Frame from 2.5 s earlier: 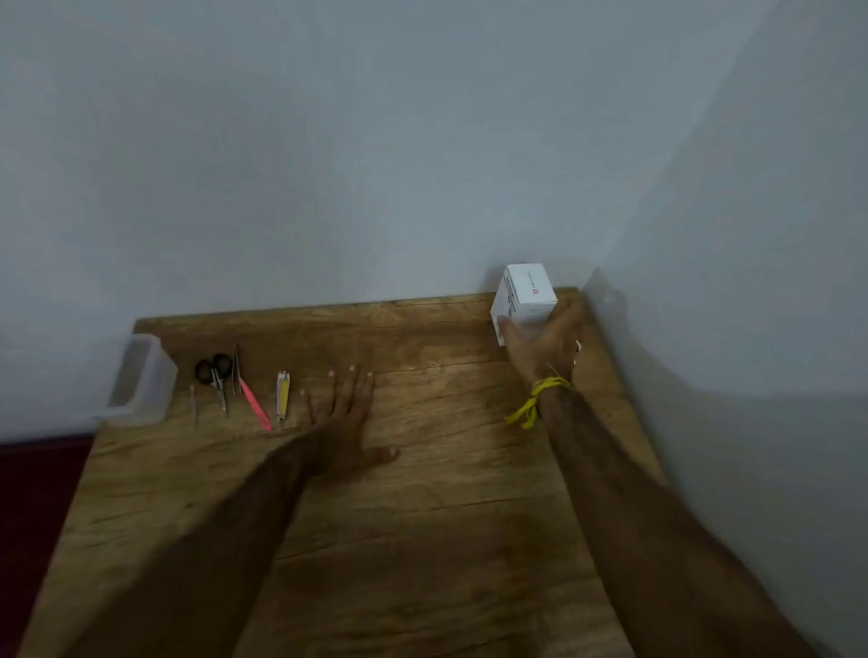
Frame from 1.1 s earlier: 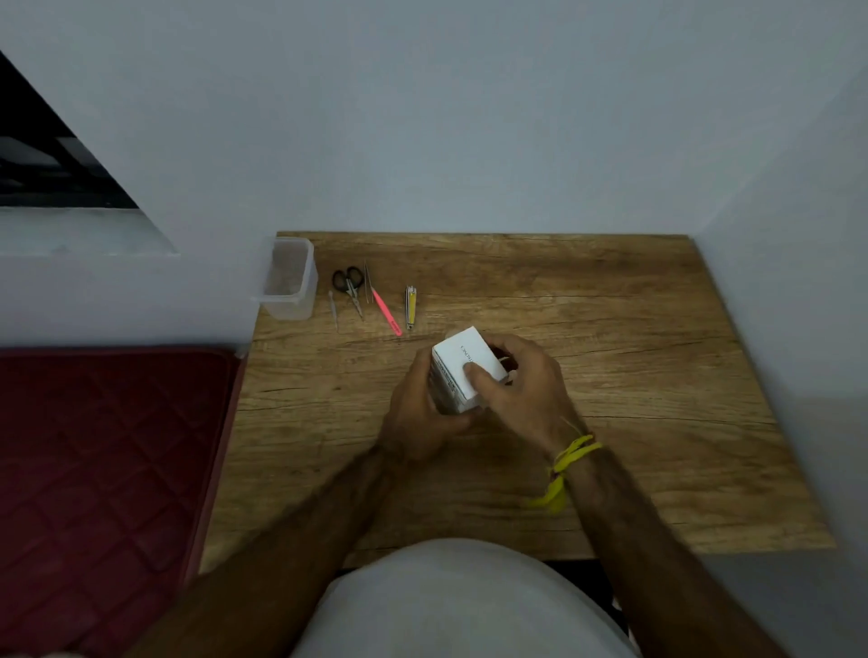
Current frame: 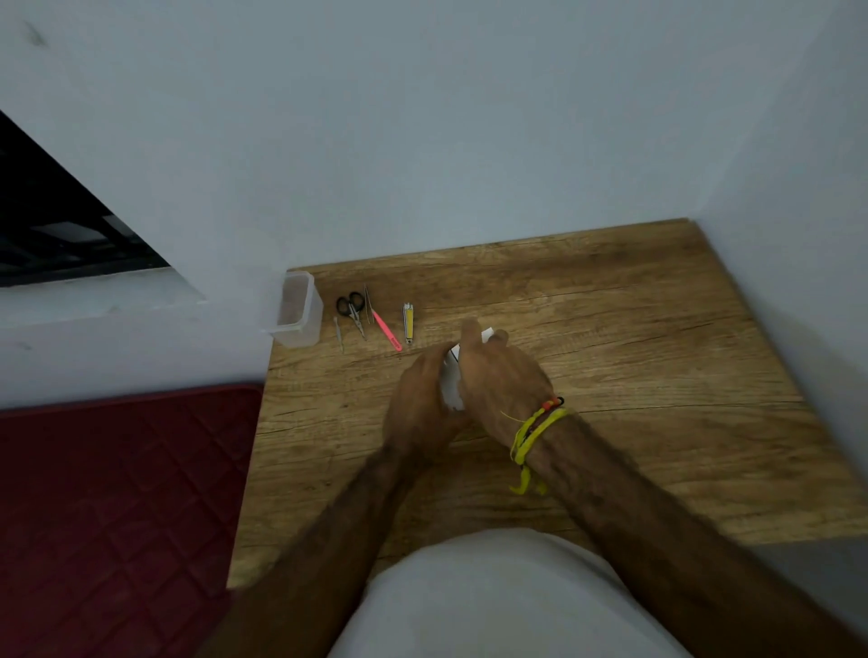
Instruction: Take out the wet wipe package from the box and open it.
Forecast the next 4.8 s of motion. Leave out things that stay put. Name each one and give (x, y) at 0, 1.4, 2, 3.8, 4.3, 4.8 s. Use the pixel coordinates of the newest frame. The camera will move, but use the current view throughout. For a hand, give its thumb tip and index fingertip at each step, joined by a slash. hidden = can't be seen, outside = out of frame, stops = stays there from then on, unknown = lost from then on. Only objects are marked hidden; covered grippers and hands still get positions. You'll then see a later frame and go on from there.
white cardboard box: (457, 373) (465, 364) (467, 355) hidden hidden (479, 343)
green and orange wet wipe packet: hidden hidden (455, 363) hidden hidden (512, 341)
left hand: (487, 398)/(457, 347) (470, 392)/(442, 335) (476, 389)/(445, 329) unknown
right hand: (473, 368)/(470, 326) (469, 347)/(461, 345) (470, 372)/(466, 349) unknown

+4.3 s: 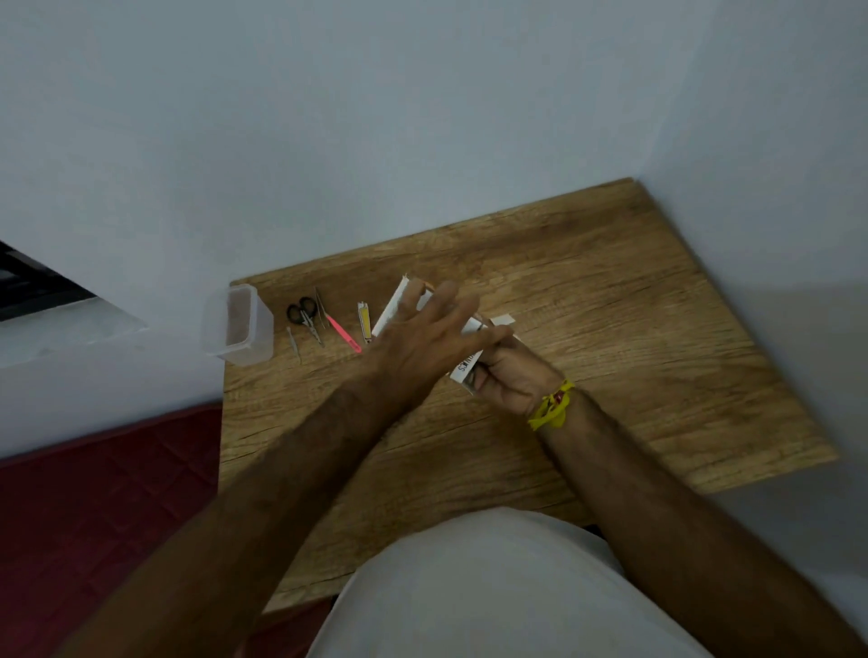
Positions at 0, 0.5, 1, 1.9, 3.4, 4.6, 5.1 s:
white cardboard box: hidden (435, 339) (442, 339) (472, 286) (481, 299) (498, 288) (571, 219)
green and orange wet wipe packet: hidden (468, 332) (468, 320) (534, 198) (507, 253) (534, 265) (611, 198)

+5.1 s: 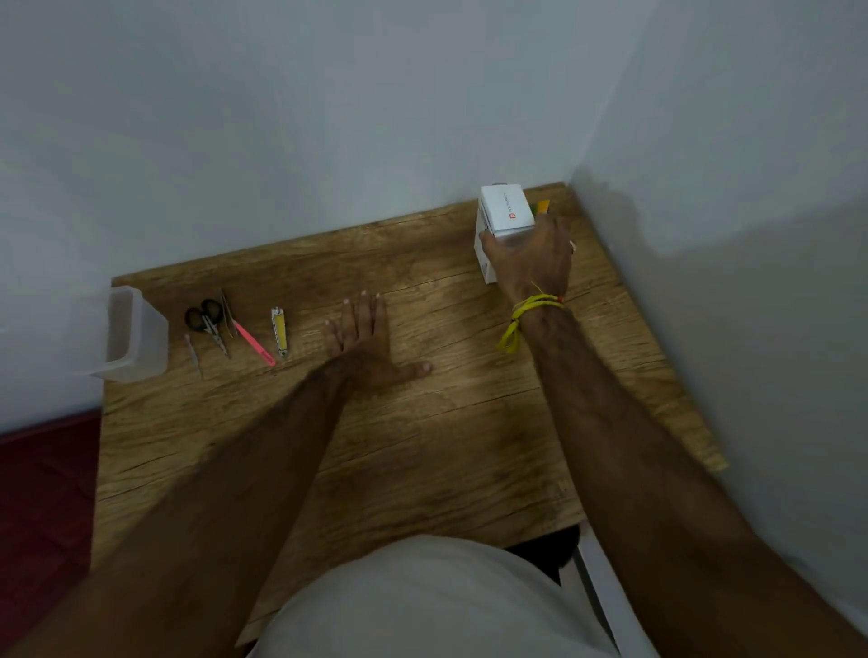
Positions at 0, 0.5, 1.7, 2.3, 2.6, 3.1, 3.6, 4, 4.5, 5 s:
green and orange wet wipe packet: (541, 208) (572, 209) (326, 419) (314, 388) (313, 395) (314, 404) (316, 408) (310, 410) (326, 413) (324, 404)
left hand: (433, 367)/(375, 296) (434, 367)/(380, 295) (312, 426)/(323, 408) (318, 402)/(328, 382) (322, 400)/(324, 383) (357, 426)/(319, 394) (341, 423)/(313, 398) (339, 428)/(308, 398) (353, 438)/(318, 395) (347, 431)/(313, 380)
right hand: (484, 226)/(531, 221) (505, 227)/(563, 217) (330, 413)/(327, 404) (323, 373)/(315, 350) (322, 377)/(318, 371) (321, 385)/(323, 389) (324, 400)/(323, 399) (330, 398)/(330, 392) (344, 404)/(346, 406) (333, 397)/(339, 393)

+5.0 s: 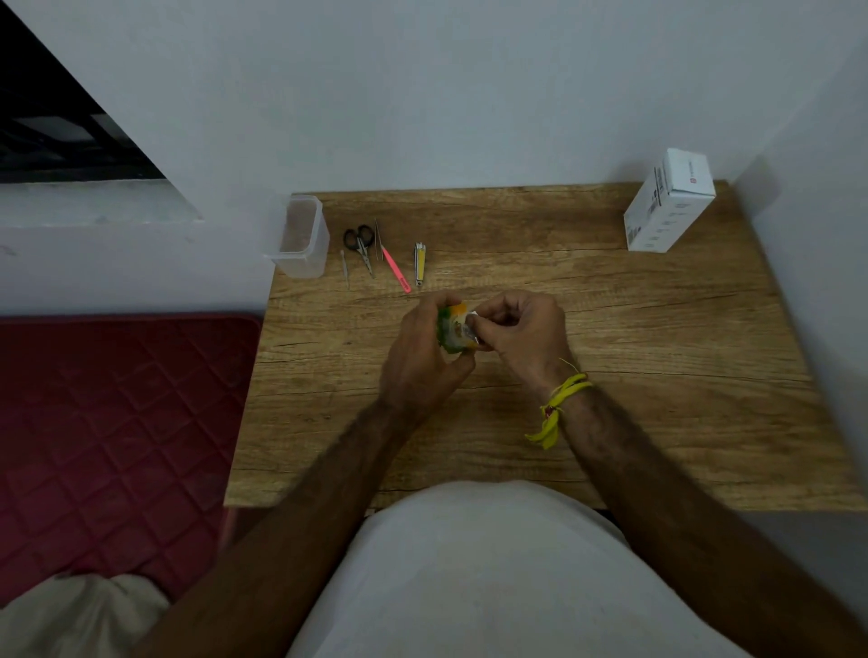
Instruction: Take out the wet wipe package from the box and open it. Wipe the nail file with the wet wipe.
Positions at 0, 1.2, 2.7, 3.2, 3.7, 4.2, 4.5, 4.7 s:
green and orange wet wipe packet: (457, 328) (377, 337) (323, 336) stops
small white folded wet wipe: (472, 316) (442, 323) (486, 292) (476, 282) (490, 283) (479, 310) (474, 313) (465, 309)
pink nail file: (395, 269) (395, 269) (394, 266) (393, 261) (418, 295) (451, 329) (434, 322) (432, 313)
left hand: (474, 356)/(457, 302) (396, 345)/(377, 327) (406, 259)/(401, 263) (401, 262)/(383, 264) (416, 301)/(414, 292) (453, 353)/(443, 317) (441, 342)/(451, 311) (452, 318)/(453, 314)
right hand: (470, 321)/(477, 319) (433, 325)/(445, 313) (485, 295)/(491, 291) (475, 285)/(478, 278) (490, 286)/(493, 279) (485, 314)/(486, 307) (478, 321)/(480, 312) (474, 317)/(472, 310)

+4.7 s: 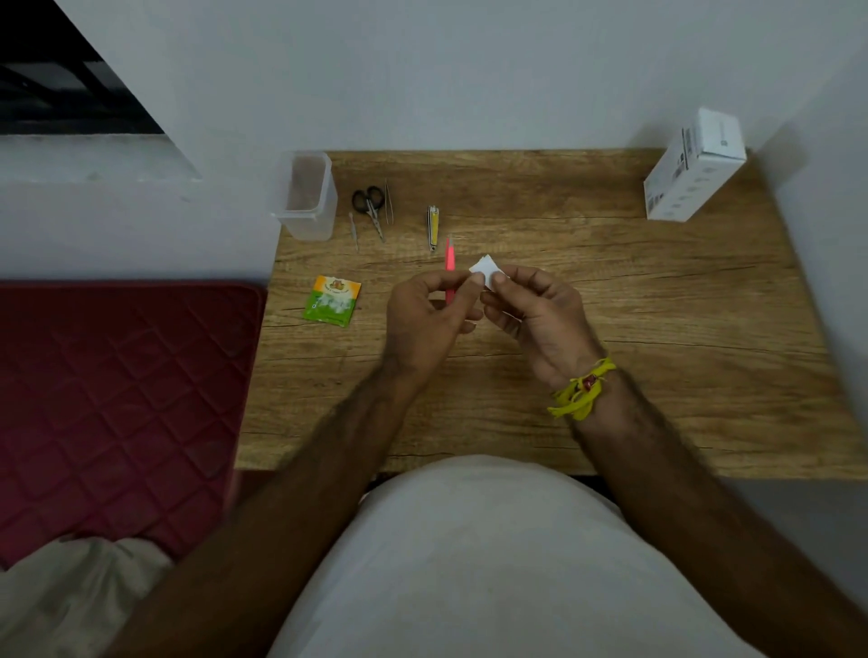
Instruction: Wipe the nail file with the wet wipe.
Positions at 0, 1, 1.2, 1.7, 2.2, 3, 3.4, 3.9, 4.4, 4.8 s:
small white folded wet wipe: (486, 271) (483, 284) (507, 261) (492, 259) (479, 255) (479, 256) (474, 252) (475, 251) (481, 251) (481, 247)
pink nail file: (450, 275) (455, 281) (465, 283) (478, 285) (474, 284) (477, 288) (473, 284) (478, 285) (474, 273) (475, 270)
left hand: (473, 280)/(473, 277) (460, 284)/(473, 290) (468, 295)/(469, 263) (489, 302)/(484, 272) (481, 300)/(489, 268) (484, 302)/(492, 270) (482, 300)/(487, 263) (481, 301)/(486, 266) (471, 293)/(477, 267) (469, 286)/(477, 273)
right hand: (495, 280)/(491, 273) (487, 285)/(492, 286) (509, 262)/(516, 266) (489, 259)/(489, 259) (486, 258)/(485, 257) (488, 261)/(483, 256) (486, 255)/(481, 252) (490, 259)/(483, 251) stops

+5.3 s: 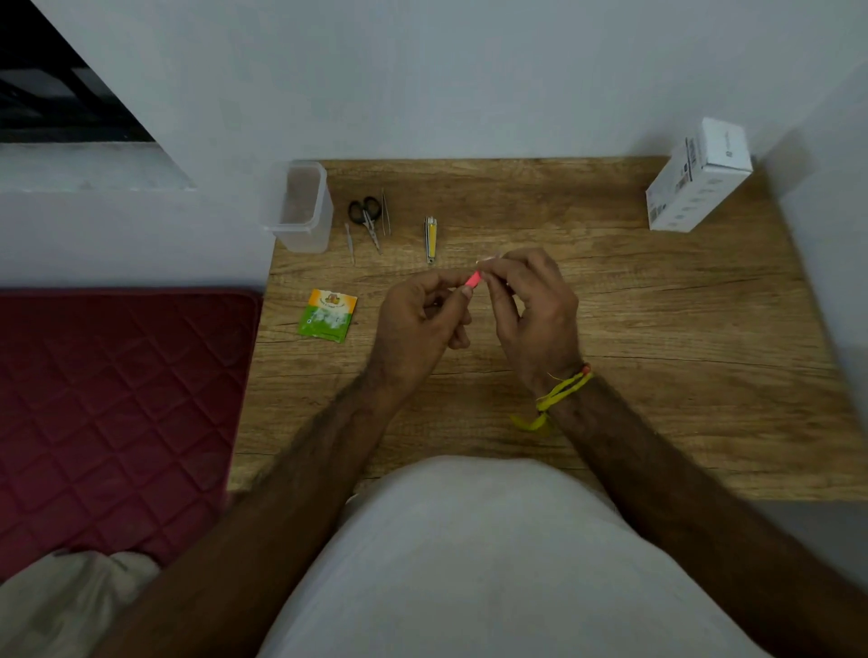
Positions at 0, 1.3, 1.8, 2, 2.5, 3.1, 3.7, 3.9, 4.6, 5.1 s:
small white folded wet wipe: (483, 263) (486, 259) (487, 262) (479, 266) (483, 267) (473, 280) (471, 292) (469, 291) (474, 285) (490, 271)
pink nail file: (472, 282) (481, 275) (485, 270) (487, 257) (484, 257) (483, 253) (467, 265) (461, 266) (458, 254) (458, 254)
left hand: (464, 291)/(472, 281) (464, 294)/(469, 286) (469, 297)/(479, 280) (467, 294)/(475, 278) (467, 295)/(474, 280) (475, 299)/(478, 286) (468, 265)/(477, 273) (464, 265)/(472, 273) (458, 253)/(463, 258) (456, 261)/(467, 258)
right hand: (499, 270)/(493, 261) (499, 266)/(493, 260) (501, 268)/(492, 262) (496, 271)/(487, 265) (495, 274)/(486, 268) (491, 283)/(481, 274) (491, 291)/(479, 283) (489, 294)/(477, 286) (491, 296)/(483, 289) (501, 272)/(496, 267)

